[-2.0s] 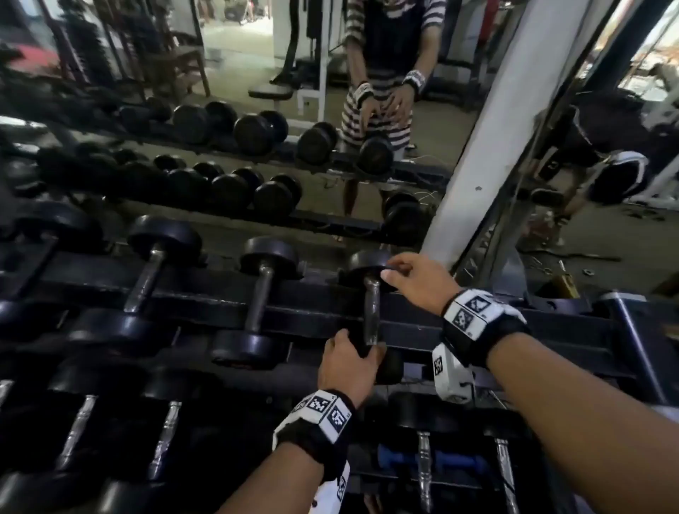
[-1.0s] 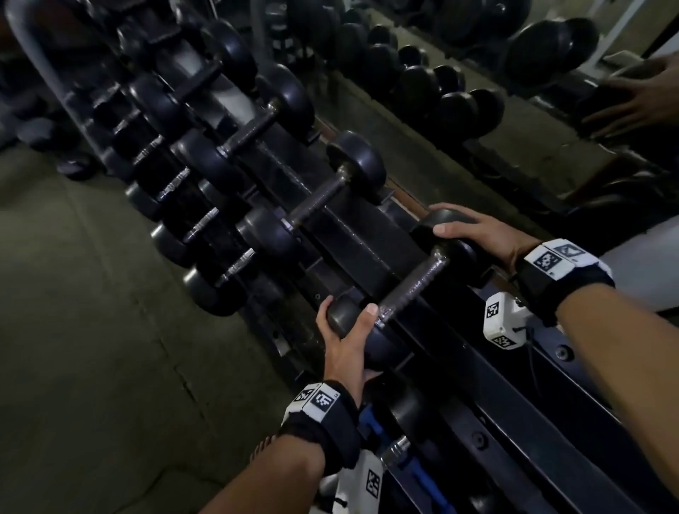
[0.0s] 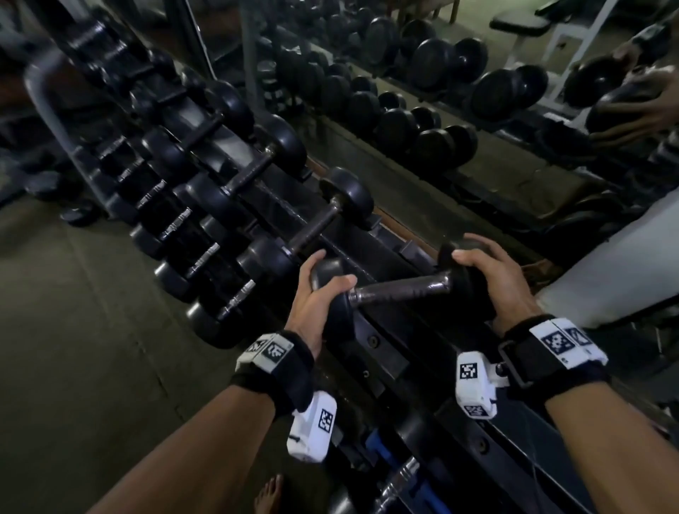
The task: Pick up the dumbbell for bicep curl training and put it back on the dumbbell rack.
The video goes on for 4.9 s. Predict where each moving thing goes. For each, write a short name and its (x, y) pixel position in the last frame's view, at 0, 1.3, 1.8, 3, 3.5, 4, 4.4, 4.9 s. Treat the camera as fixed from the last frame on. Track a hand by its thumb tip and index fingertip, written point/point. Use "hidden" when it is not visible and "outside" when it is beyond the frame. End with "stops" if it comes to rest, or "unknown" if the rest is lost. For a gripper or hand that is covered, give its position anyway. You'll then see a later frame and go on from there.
medium black dumbbell with steel handle: (400, 289) (293, 209) (299, 213) (280, 236) (286, 241) (279, 235) stops
left hand: (355, 280)/(334, 252) (261, 170)/(283, 141) (273, 178)/(291, 160) (259, 210)/(276, 188) (263, 202)/(280, 184) (212, 170)/(215, 151) (182, 150)/(182, 136) (217, 167)/(196, 161)
right hand: (452, 254)/(455, 234) (343, 217)/(381, 215) (342, 217)/(365, 218) (312, 239)/(344, 241) (321, 255)/(354, 261) (292, 204)/(335, 208) (222, 112)/(255, 106) (256, 128)/(274, 122)

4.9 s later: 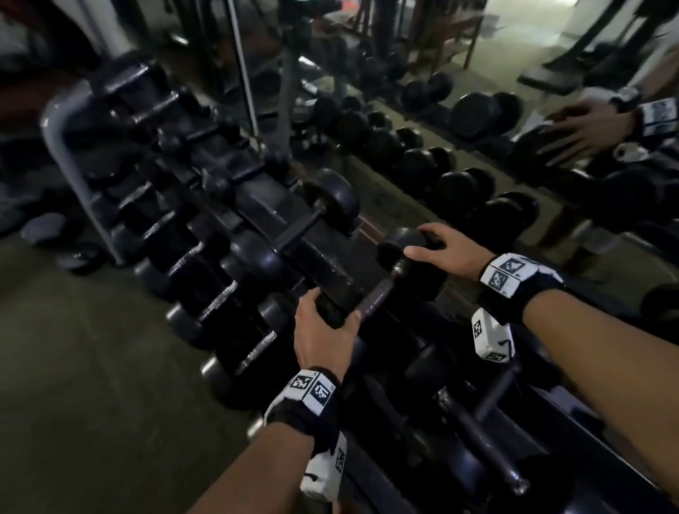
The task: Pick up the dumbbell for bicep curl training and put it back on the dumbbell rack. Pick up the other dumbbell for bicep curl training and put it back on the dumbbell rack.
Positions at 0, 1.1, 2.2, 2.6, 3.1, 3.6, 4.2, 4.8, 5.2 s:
large black dumbbell with steel handle: (377, 296) (377, 294) (427, 225) (627, 317) outside outside outside outside outside
left hand: (359, 308)/(319, 288) (344, 310)/(310, 304) (369, 216)/(349, 156) (507, 274)/(511, 135) unknown
right hand: (403, 252)/(412, 235) (391, 243)/(384, 226) (508, 204)/(532, 161) outside unknown

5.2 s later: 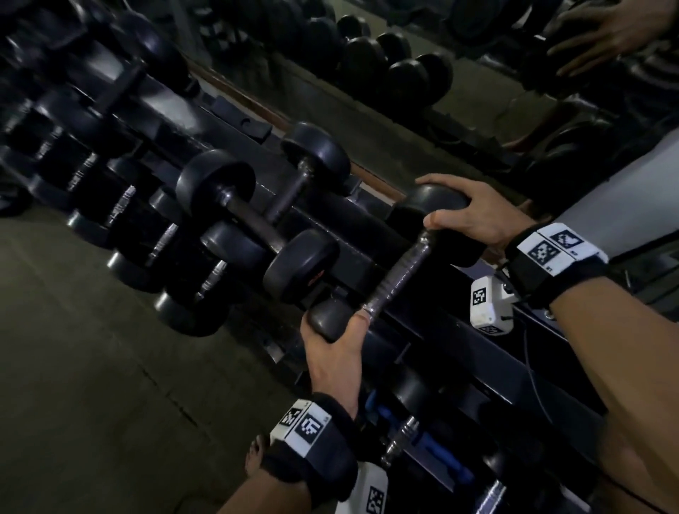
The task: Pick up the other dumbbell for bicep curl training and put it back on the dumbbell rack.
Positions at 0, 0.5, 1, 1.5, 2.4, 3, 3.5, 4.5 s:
medium black dumbbell with steel handle: (253, 220) (253, 220) (253, 220) (260, 227) (251, 223) (249, 223) (96, 111) (173, 126)
left hand: (366, 309)/(333, 301) (258, 281)/(206, 257) (145, 200)/(143, 168) (230, 165)/(221, 140) (221, 170)/(242, 154) (218, 179)/(227, 152) (3, 51)/(51, 15) (121, 121)/(107, 118)
right hand: (422, 222)/(415, 186) (386, 170)/(401, 137) (270, 235)/(321, 234) (302, 223)/(349, 243) (277, 215)/(323, 229) (279, 226)/(306, 216) (76, 75)/(191, 72) (172, 73)/(197, 62)

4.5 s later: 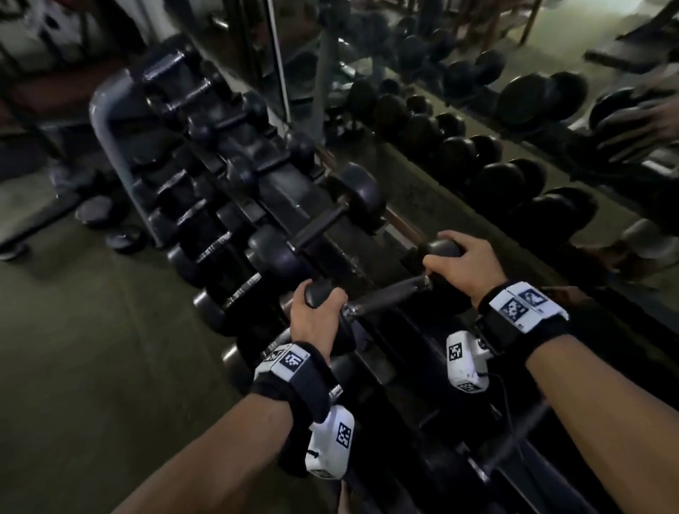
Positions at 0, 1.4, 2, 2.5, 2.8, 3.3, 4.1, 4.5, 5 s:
medium black dumbbell with steel handle: (387, 297) (401, 312) stops
small black dumbbell: (511, 440) (511, 440) (511, 440) (511, 440) (511, 440) (514, 429) (520, 434) (545, 439) (487, 377)
left hand: (345, 292)/(328, 284) (370, 334)/(335, 317) (381, 335)/(325, 321) (445, 464)/(394, 428) (494, 472)/(418, 423) (488, 453)/(432, 429) (494, 469)/(444, 434) (490, 450)/(449, 402) (454, 362)/(447, 287)
right hand: (419, 260)/(429, 236) (426, 280)/(419, 247) (435, 281)/(449, 256) (556, 424)/(582, 393) (591, 412)/(617, 382) (536, 371)/(528, 345) (543, 388)/(526, 345) (605, 412)/(583, 356) (562, 384)/(596, 354)

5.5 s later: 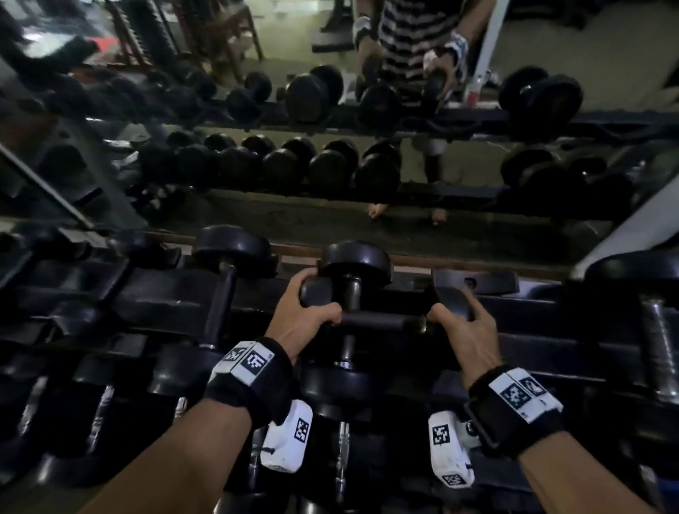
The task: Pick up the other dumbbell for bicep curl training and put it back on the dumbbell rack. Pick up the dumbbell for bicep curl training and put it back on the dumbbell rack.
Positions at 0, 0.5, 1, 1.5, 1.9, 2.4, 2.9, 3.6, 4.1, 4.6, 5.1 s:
large black dumbbell with dark handle: (219, 307) (219, 307) (219, 307) (219, 307) (219, 307) (219, 307) (219, 307) (218, 308) (220, 305) (220, 303) (206, 292)
left hand: (341, 317)/(325, 272) (340, 301)/(324, 288) (337, 309)/(328, 302) (339, 312)/(312, 308) (243, 350)/(207, 346) (124, 413)/(104, 395) (159, 341)/(132, 346) (158, 342)/(149, 363) (169, 337)/(164, 356) (171, 341)/(176, 355) (141, 320)/(138, 324)
right hand: (428, 307)/(443, 286) (424, 302)/(434, 287) (424, 305)/(436, 285) (421, 306)/(447, 289) (369, 304)/(379, 275) (216, 372)/(246, 327) (213, 279)/(233, 256) (194, 244)/(212, 243) (201, 248)/(190, 246) (199, 246)/(200, 250) (201, 233)/(194, 229)

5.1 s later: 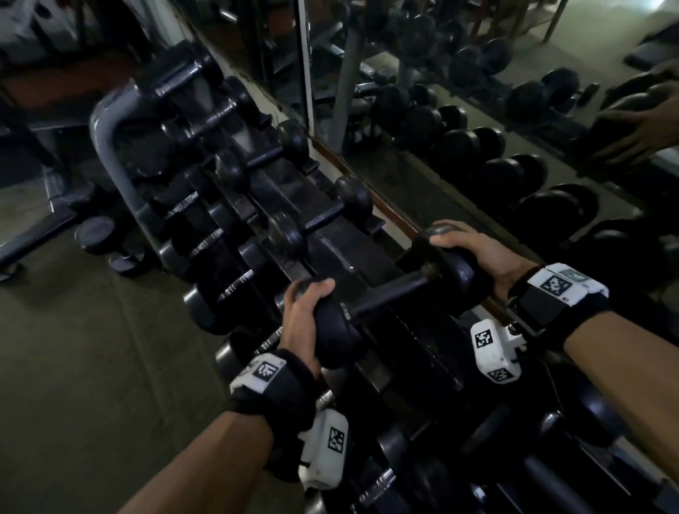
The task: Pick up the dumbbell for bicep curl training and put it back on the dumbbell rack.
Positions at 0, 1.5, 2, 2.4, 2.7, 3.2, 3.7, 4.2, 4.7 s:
large black dumbbell with dark handle: (390, 294) hidden outside outside outside outside outside outside outside

